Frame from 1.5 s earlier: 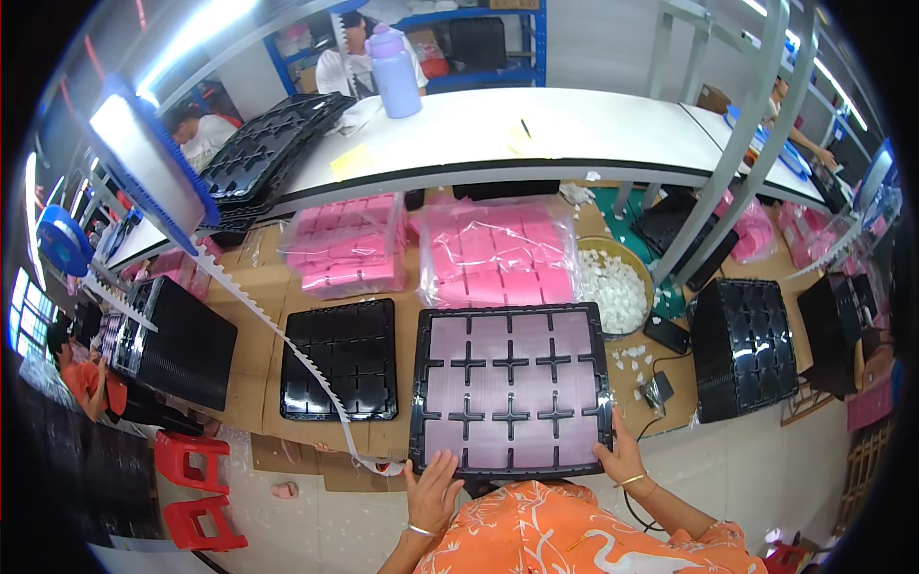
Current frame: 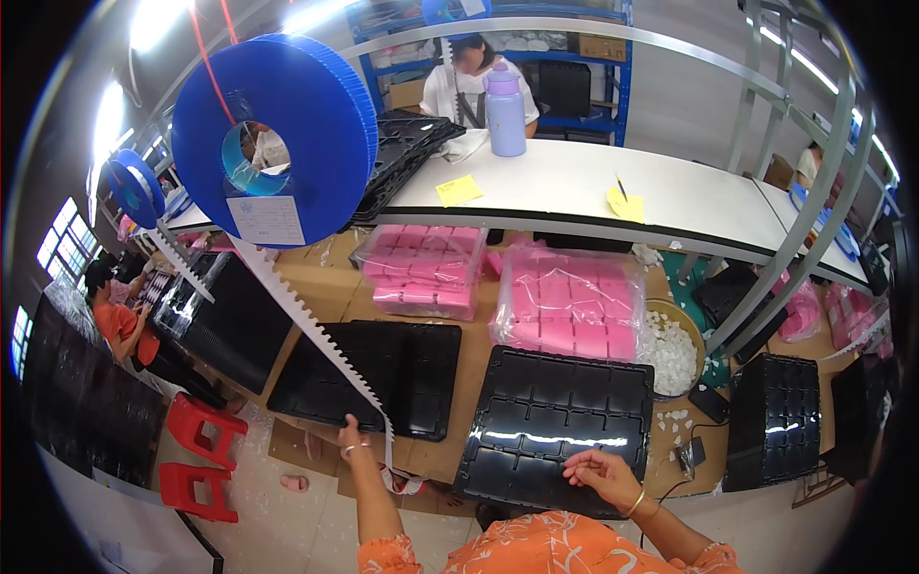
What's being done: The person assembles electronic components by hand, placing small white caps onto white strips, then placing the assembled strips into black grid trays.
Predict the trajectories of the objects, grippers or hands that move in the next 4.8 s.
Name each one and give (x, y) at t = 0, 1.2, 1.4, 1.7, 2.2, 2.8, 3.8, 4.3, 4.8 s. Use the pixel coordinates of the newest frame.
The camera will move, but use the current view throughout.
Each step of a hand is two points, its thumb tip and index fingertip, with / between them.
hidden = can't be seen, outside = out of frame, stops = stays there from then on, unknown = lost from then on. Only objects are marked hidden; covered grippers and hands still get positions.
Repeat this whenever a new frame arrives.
black plastic grid tray: (362, 377) (398, 376) stops
white toothed strip of tabs: (323, 344) (351, 342) (361, 343) (375, 340) (394, 370) (387, 361) (303, 370) (376, 360) (385, 381)
left hand: (356, 408)/(361, 416) (413, 433)/(421, 449) (416, 453)/(429, 454) (423, 480)/(431, 477) (444, 469)/(450, 467) (474, 469)/(475, 468) (443, 515)/(436, 520) (464, 496)/(460, 492) (469, 498)/(471, 498)
right hand: (582, 469)/(574, 463) (582, 481)/(574, 477) (579, 477)/(571, 472) (528, 480)/(518, 466) (507, 503)/(505, 503) (506, 471)/(508, 464) (513, 357)/(514, 355) (495, 482)/(492, 476) (491, 499)/(491, 494)

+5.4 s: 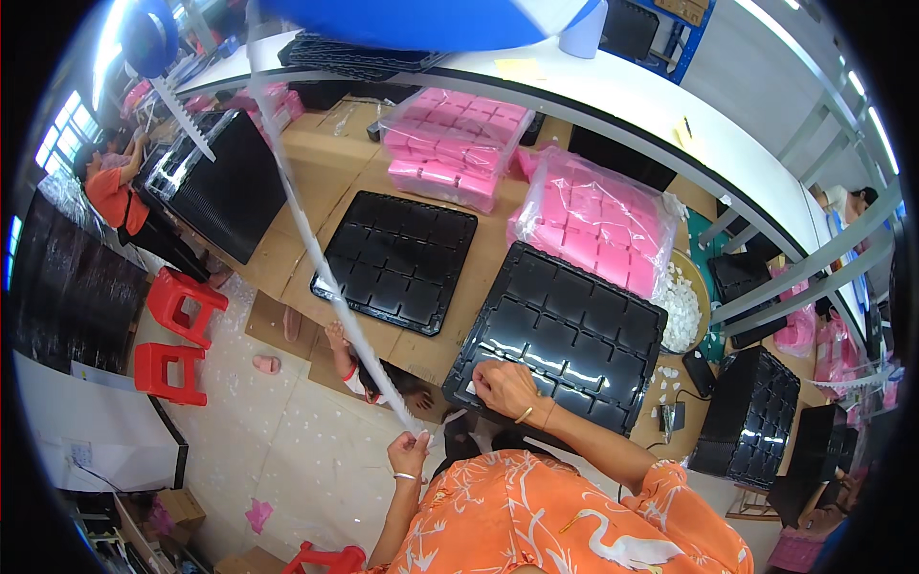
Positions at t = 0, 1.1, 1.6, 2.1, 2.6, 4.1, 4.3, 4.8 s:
white toothed strip of tabs: (319, 261) (352, 292) (302, 300) (291, 264) (311, 341) (396, 264) (375, 288) (370, 295)
left hand: (426, 432)/(420, 444) (502, 427)/(502, 422) (464, 424)/(459, 428) (442, 439)/(438, 438) (485, 431)/(484, 429) (515, 436)/(514, 435) stops
right hand: (479, 382)/(482, 380) (520, 430)/(518, 418) (587, 440)/(588, 436) (602, 441)/(605, 438) (581, 464)/(584, 461) (601, 438)/(602, 436) stops

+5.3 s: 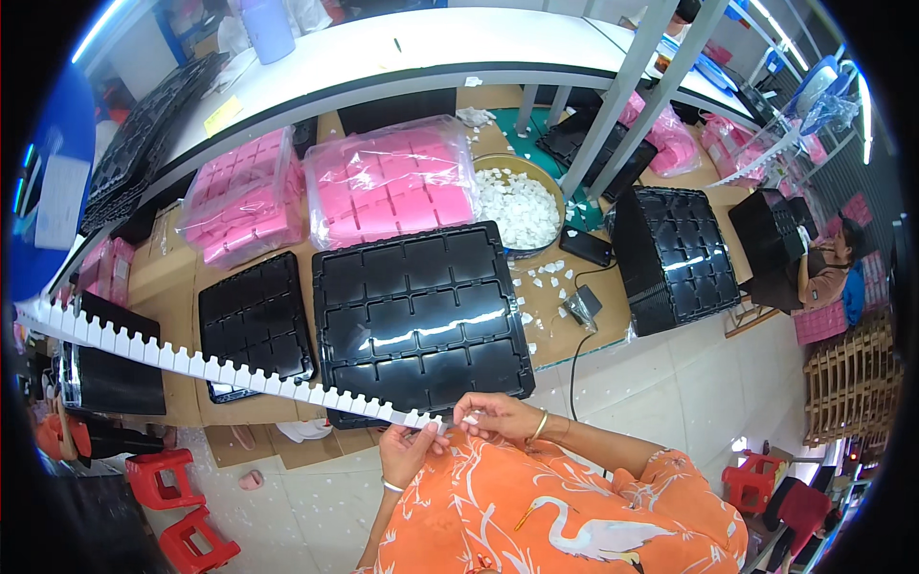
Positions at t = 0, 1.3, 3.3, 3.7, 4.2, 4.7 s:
white toothed strip of tabs: (230, 373) (190, 436) (281, 243) (271, 263) (250, 219) (235, 255)
left hand: (431, 425)/(433, 423) (354, 470)/(350, 472) (459, 256)/(460, 253) (461, 254)/(463, 253) (454, 261)/(457, 256) (364, 278)/(364, 281)
right hand: (469, 423)/(462, 422) (484, 242)/(483, 242) (479, 247)/(502, 245) (479, 251)/(498, 246) (460, 238)/(466, 241) (417, 342)/(406, 345)

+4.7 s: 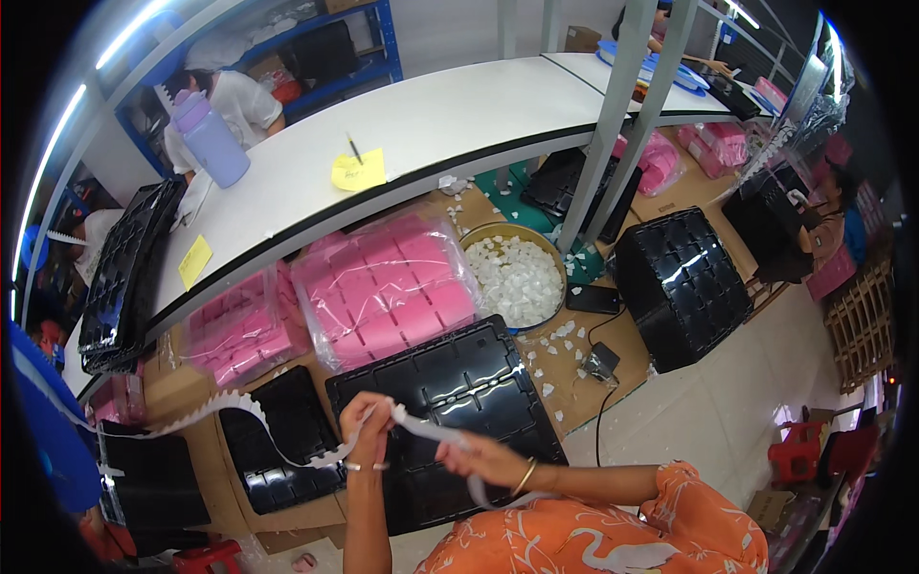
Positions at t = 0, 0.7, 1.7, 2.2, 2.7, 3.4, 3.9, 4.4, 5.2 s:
white toothed strip of tabs: (251, 406) (214, 488) (249, 524) stops
pink slotted foam sheet: hidden hidden (395, 305) (394, 327) (432, 406) (439, 419) stops
left hand: (384, 404)/(384, 405) (349, 539)/(338, 539) (434, 338)/(443, 324) (333, 360)/(333, 352) (377, 472)/(372, 475) (392, 495)/(384, 494) (395, 500)/(385, 496) (397, 464)/(364, 450) (379, 411)/(351, 389)
right hand: (449, 453)/(439, 456) (431, 362)/(424, 357) (423, 271)/(425, 265) (471, 315)/(469, 307) (508, 423)/(507, 416) (522, 447)/(520, 440) (517, 467)/(512, 456) (483, 418)/(483, 380) (482, 385)/(480, 348)

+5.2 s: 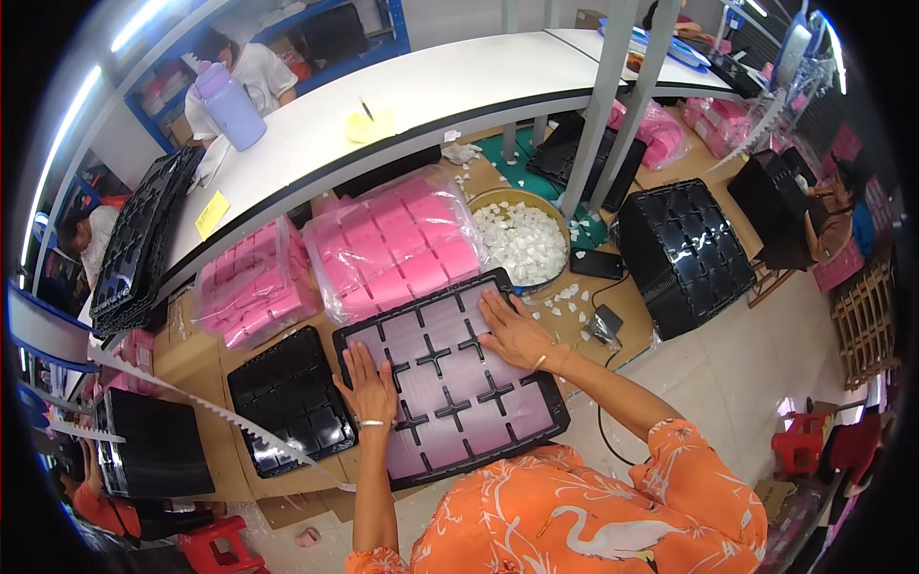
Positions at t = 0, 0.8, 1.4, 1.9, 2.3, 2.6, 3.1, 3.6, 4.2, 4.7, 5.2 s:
black plastic grid tray: (448, 379) (448, 379) (448, 379) (448, 379) (448, 379) (448, 379) (449, 379) (408, 403) (246, 553) (276, 406) (279, 419)
pink slotted foam sheet: (447, 379) (446, 377) (446, 377) (446, 377) (446, 377) (446, 377) (449, 378) (410, 395) hidden hidden hidden
left hand: (384, 365)/(357, 344) (421, 483)/(412, 461) (494, 446)/(498, 422) (517, 445)/(530, 420) (521, 447)/(537, 418) (530, 451)/(547, 418) (435, 488)/(408, 453) (373, 490)/(364, 474) outside (305, 437)/(313, 441) (342, 449)/(339, 462)
right hand: (484, 339)/(483, 302) (536, 449)/(527, 431) (539, 416)/(546, 408) (543, 414)/(545, 405) (553, 409)/(553, 394) (542, 397)/(551, 364) (550, 391)/(556, 359) (520, 419)/(508, 398) (467, 443)/(460, 439) (495, 447)/(489, 441) (483, 450)/(477, 445)

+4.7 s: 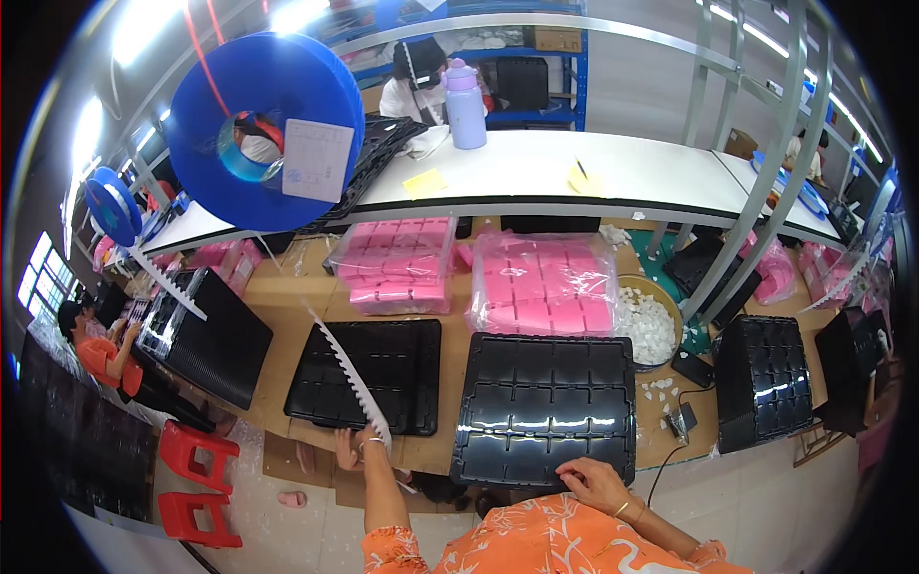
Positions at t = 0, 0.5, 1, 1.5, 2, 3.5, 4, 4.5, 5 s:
black plastic grid tray: (353, 376) (351, 388) (366, 383) (375, 378) stops
white toothed strip of tabs: (333, 344) (333, 344) (333, 344) (333, 344) (319, 369) (369, 368) (319, 390) (276, 384) (281, 385)
left hand: (364, 415)/(367, 423) (391, 442)/(380, 452) (386, 431)/(389, 443) (400, 422)/(403, 435) (388, 467)/(404, 471) (481, 459)/(484, 462) (432, 490)/(432, 494) (432, 528)/(426, 534) (434, 506)/(433, 513)
right hand: (566, 477)/(562, 472) (554, 477)/(549, 472) (558, 476)/(553, 471) (552, 482)/(547, 477) (533, 475)/(527, 468) (512, 464)/(510, 460) (500, 411)/(501, 407) (492, 346)/(491, 343) (491, 348)/(492, 345)

